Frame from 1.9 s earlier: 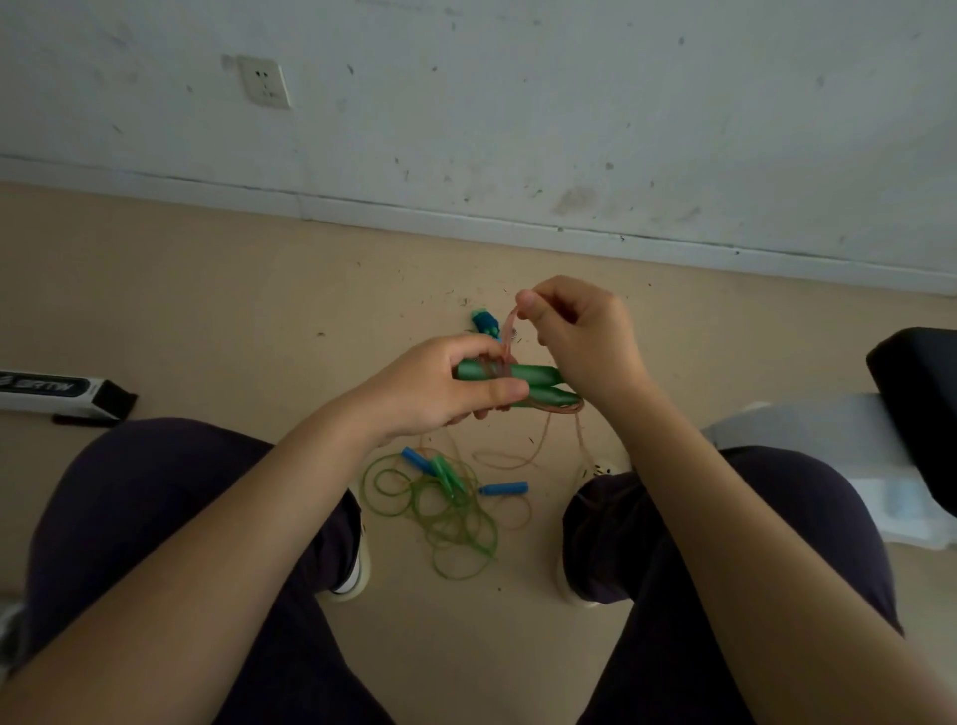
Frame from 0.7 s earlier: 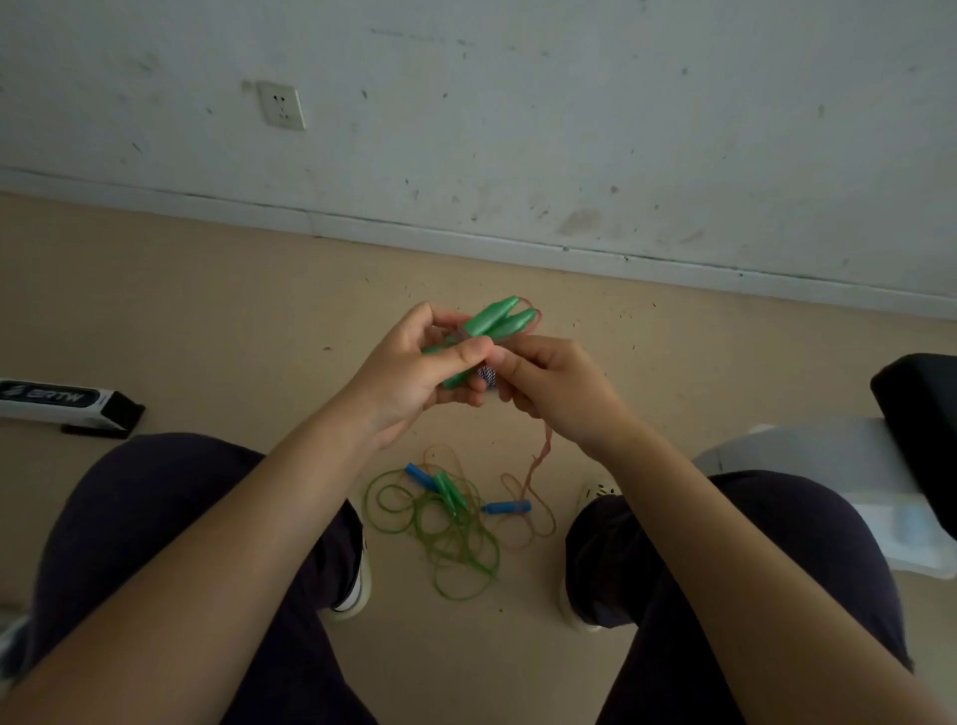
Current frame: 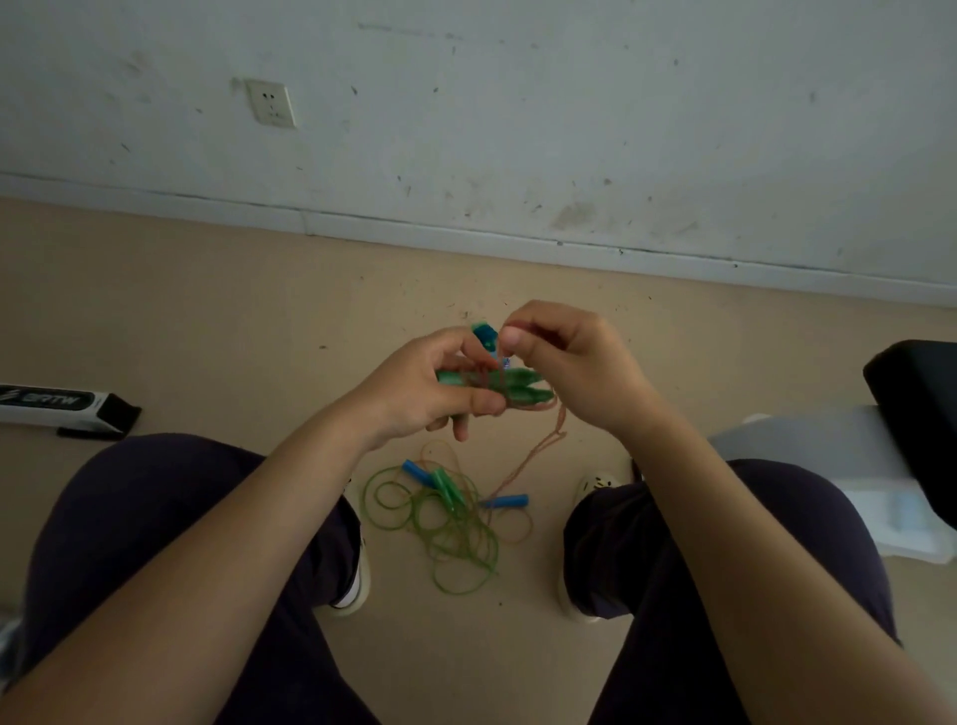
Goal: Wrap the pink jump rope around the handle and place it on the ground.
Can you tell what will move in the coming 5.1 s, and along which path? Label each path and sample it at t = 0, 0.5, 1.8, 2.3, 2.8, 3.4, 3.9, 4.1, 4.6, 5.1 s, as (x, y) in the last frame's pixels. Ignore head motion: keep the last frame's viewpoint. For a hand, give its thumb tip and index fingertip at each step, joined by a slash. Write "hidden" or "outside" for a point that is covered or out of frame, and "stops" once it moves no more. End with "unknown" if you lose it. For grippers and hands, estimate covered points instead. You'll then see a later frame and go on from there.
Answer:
pink jump rope with green handles: (493, 384) (489, 377) (491, 391) (497, 380) (467, 328) (444, 309) (500, 408) (500, 410) (472, 338) (473, 362)
left hand: (499, 403)/(487, 372) (511, 390)/(490, 370) (495, 414)/(494, 379) (507, 391)/(502, 348) (478, 333)/(478, 318) (446, 330)/(446, 299) (502, 432)/(518, 406) (514, 402)/(517, 384) (473, 340)/(476, 317) (483, 368)/(478, 348)
right hand: (505, 335)/(502, 353) (496, 327)/(490, 341) (513, 339)/(513, 347) (511, 322)/(507, 333) (477, 347)/(466, 349) (489, 345)/(492, 369) (483, 366)/(509, 365) (479, 364)/(506, 356) (480, 348)/(477, 352) (501, 338)/(510, 352)

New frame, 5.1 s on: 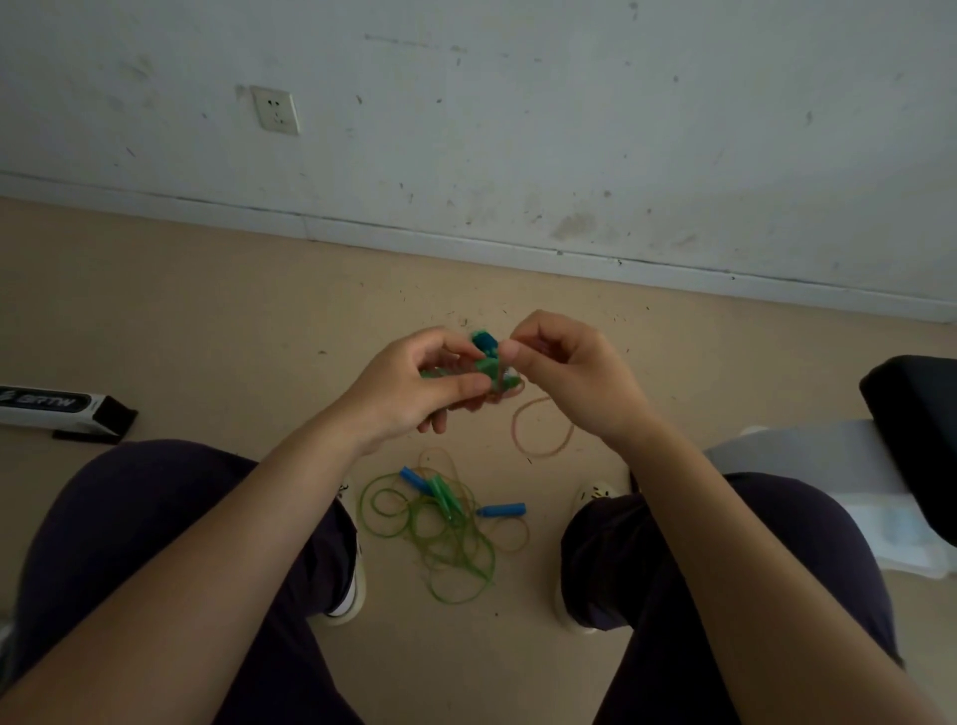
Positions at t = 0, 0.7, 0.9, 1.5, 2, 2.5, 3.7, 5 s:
pink jump rope with green handles: (476, 371) (487, 397) (488, 395) (475, 347) (472, 336) (473, 332) (479, 373) (457, 362)
left hand: (485, 378)/(480, 357) (516, 426)/(504, 387) (506, 428)/(504, 375) (483, 345)/(482, 328) (485, 346)/(479, 313) (483, 347)/(483, 316) (495, 377)/(488, 368) (462, 339)/(459, 351)
right hand: (504, 347)/(512, 362) (478, 370)/(496, 369) (484, 362)/(501, 347) (467, 357)/(472, 349) (492, 348)/(481, 345) (488, 340)/(485, 372) (500, 351)/(508, 354) (520, 349)/(517, 358)

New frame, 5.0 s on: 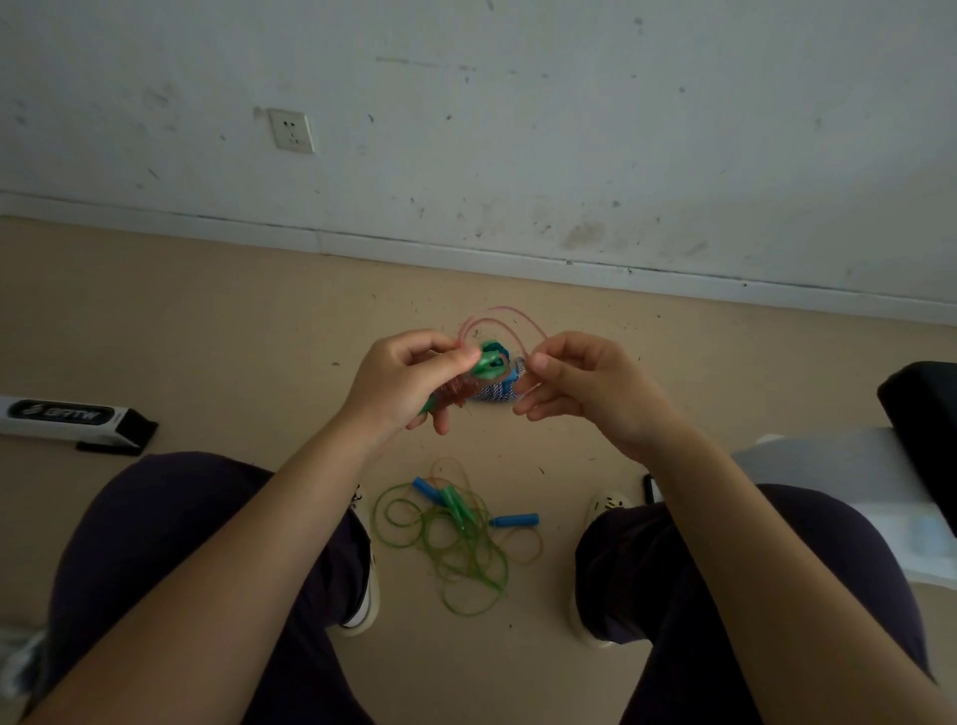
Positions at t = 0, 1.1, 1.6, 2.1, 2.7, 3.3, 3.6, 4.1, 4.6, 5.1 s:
pink jump rope with green handles: (470, 374) (457, 349) (498, 395) (505, 402) (502, 403) (499, 393) (500, 393) (495, 379) stops
left hand: (474, 351)/(471, 363) (454, 330)/(451, 342) (500, 384)/(501, 384) (505, 395)/(507, 387) (510, 407)/(500, 335) (505, 387)/(495, 312) (504, 385)/(511, 366) (500, 375)/(500, 350) (495, 365)/(495, 370) (496, 369)/(495, 380)
right hand: (532, 360)/(528, 369) (529, 401)/(524, 402) (539, 363)/(544, 367) (516, 383)/(539, 391) (520, 388)/(540, 402) (524, 383)/(537, 396) (523, 379)/(539, 392) (514, 404)/(527, 388) (512, 372)/(531, 352) (516, 369)/(522, 365)

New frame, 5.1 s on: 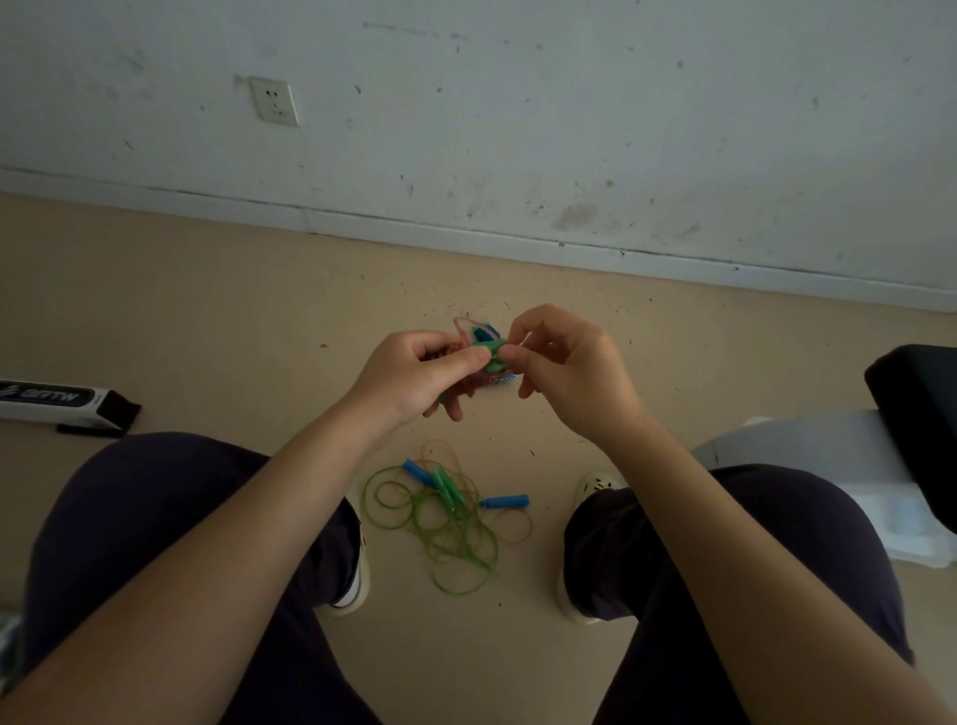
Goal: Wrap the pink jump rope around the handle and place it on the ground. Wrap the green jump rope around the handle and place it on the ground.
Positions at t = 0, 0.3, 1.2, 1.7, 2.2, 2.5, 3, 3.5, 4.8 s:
pink jump rope with green handles: (478, 359) (463, 342) (478, 379) (471, 380) (473, 331) (470, 386) (477, 406) (487, 416) (487, 416)
green jump rope with green handles: (444, 516) (444, 516) (444, 516) (444, 516) (444, 516) (444, 516) (444, 516) (453, 511) (500, 470)
orange jump rope with blue handles: (496, 502) (496, 502) (496, 502) (496, 502) (496, 502) (496, 502) (496, 502) (442, 484) (473, 494)
left hand: (486, 349)/(485, 360) (457, 331)/(454, 323) (499, 383)/(491, 363) (491, 365)/(484, 359) (484, 330)/(482, 312) (468, 374)/(454, 376) (456, 407)/(441, 405) (449, 451)/(439, 466) (535, 454)/(533, 395)
right hand: (506, 349)/(513, 345) (530, 322)/(533, 326) (492, 394)/(515, 376) (485, 382)/(545, 363) (495, 320)/(515, 332) (498, 372)/(502, 384) (489, 392)/(503, 398) (453, 482)/(460, 485) (488, 370)/(486, 391)

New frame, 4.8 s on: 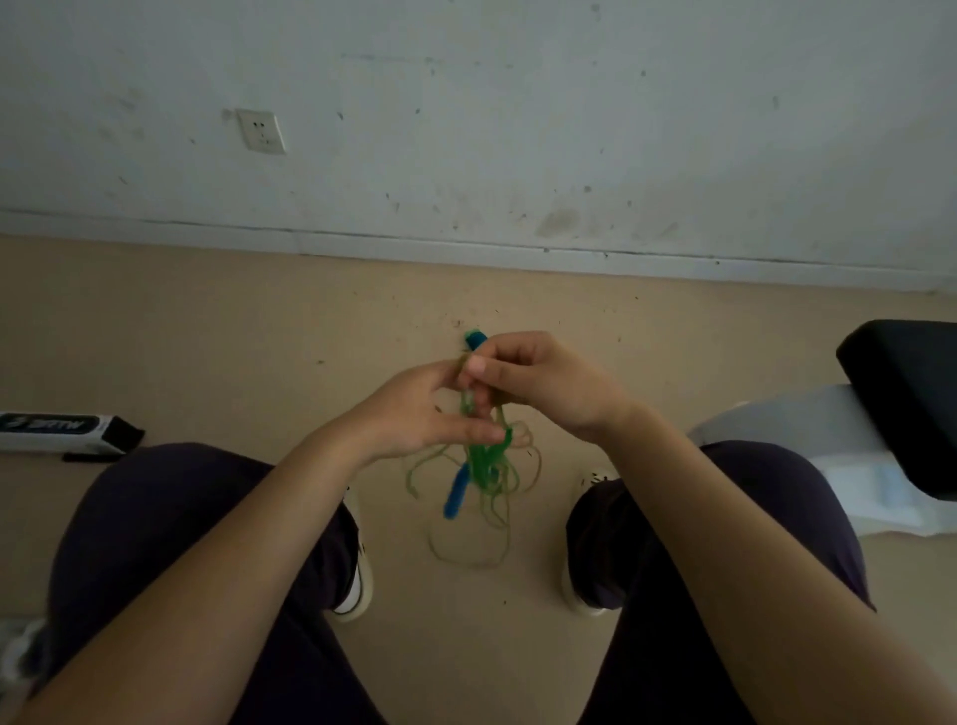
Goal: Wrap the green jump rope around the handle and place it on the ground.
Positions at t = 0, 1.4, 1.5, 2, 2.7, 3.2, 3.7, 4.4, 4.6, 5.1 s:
green jump rope with green handles: (484, 456) (454, 436) (456, 440) (457, 413) (464, 432) (452, 360) (469, 431) (470, 417) (459, 405) (430, 437)
orange jump rope with blue handles: (461, 481) (454, 499) (450, 502) (435, 496) (438, 514) (460, 522) stops
left hand: (514, 438)/(511, 384) (491, 383)/(479, 391) (483, 385)/(474, 386) (470, 359)/(481, 380) (474, 345)/(451, 399) (344, 288)/(365, 318) (506, 407)/(501, 413) (499, 427)/(499, 429) (467, 381)/(472, 400) (480, 380)/(486, 396)
right hand: (467, 363)/(467, 383) (501, 331)/(492, 345) (501, 332)/(494, 348) (517, 325)/(511, 336) (497, 335)/(486, 348) (508, 360)/(524, 375) (495, 326)/(495, 341) (486, 342)/(477, 350) (527, 315)/(524, 336) (457, 407)/(474, 377)

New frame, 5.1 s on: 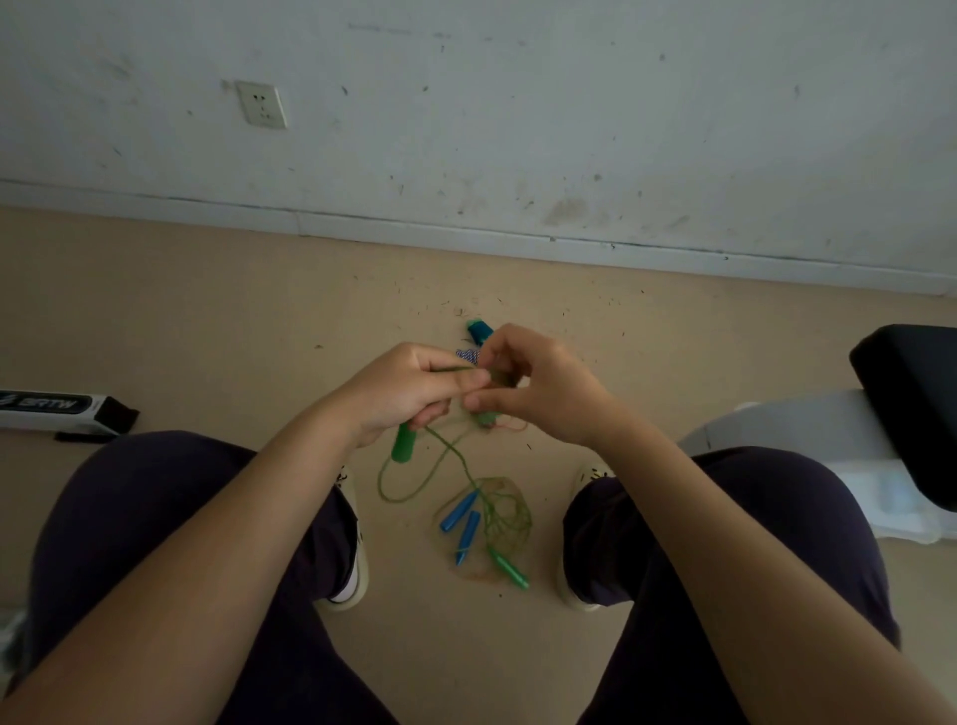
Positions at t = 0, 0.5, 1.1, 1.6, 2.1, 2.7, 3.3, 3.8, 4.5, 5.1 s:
green jump rope with green handles: (434, 433) (452, 367) (454, 367) (447, 355) (451, 380) (439, 369) (431, 369) (431, 363) stops
orange jump rope with blue handles: (468, 525) (468, 525) (468, 525) (468, 525) (468, 525) (468, 525) (468, 525) (458, 527) (440, 530) (434, 518)
left hand: (487, 375)/(493, 393) (444, 333)/(448, 384) (470, 346)/(471, 376) (459, 370)/(448, 381) (475, 371)/(479, 379) (469, 377)/(460, 388) (452, 359)/(443, 372) (451, 356)/(449, 366) (454, 353)/(449, 365) (452, 347)/(445, 364)
right hand: (462, 404)/(481, 372) (557, 308)/(567, 312) (478, 379)/(481, 369) (487, 397)/(484, 373) (481, 393)/(479, 380) (477, 384)/(484, 381) (515, 340)/(521, 345) (522, 340)/(524, 338) (534, 329)/(541, 319) (539, 318)/(556, 316)

